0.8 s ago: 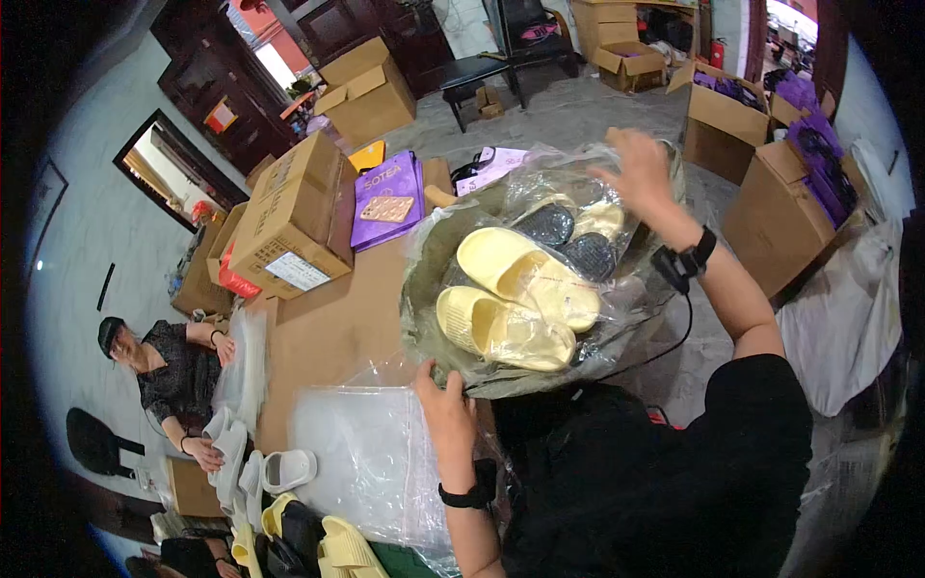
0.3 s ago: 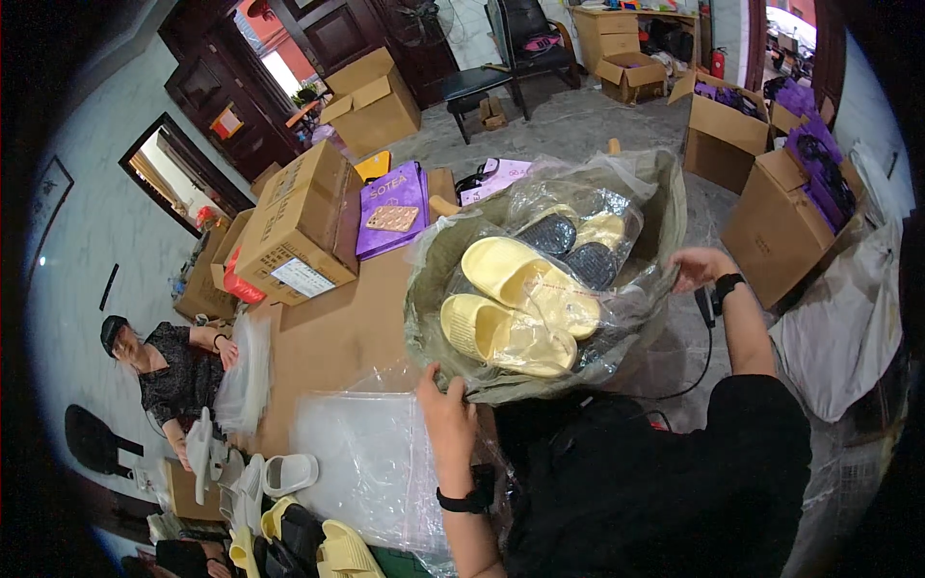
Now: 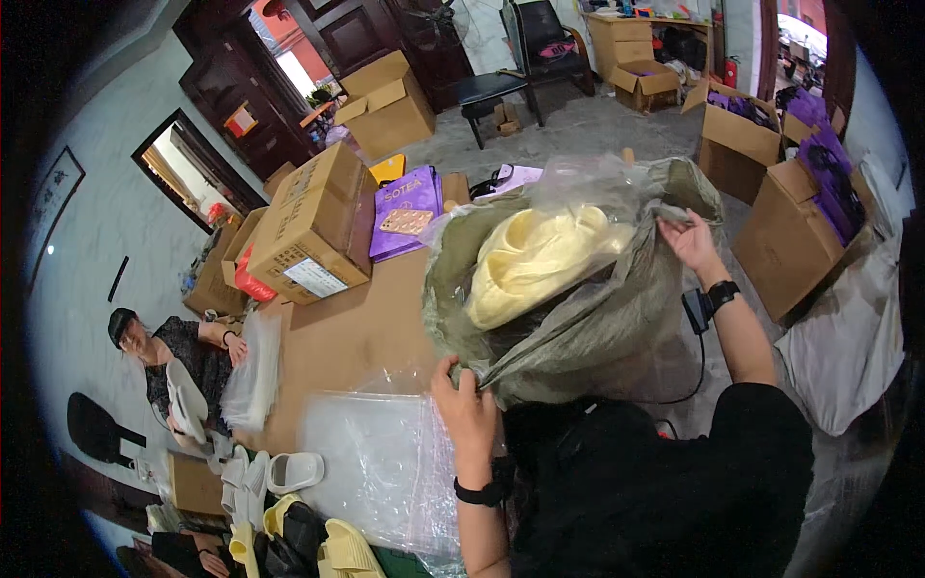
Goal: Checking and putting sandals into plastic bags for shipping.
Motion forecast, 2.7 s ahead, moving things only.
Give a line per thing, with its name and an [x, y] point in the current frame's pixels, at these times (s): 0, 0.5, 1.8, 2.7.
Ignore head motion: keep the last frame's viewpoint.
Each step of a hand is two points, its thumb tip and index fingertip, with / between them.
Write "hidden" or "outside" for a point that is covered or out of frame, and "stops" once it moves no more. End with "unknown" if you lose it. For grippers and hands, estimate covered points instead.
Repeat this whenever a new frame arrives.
bagged pair of yellow sandals: [538, 260] [538, 260] [531, 280] [521, 300]
left hand: [477, 389]/[471, 378] [533, 397]/[516, 381] [545, 361]/[539, 345] [503, 361]/[480, 332]
right hand: [686, 208]/[670, 211] [709, 192]/[703, 198] [573, 319]/[549, 312] [489, 474]/[475, 475]

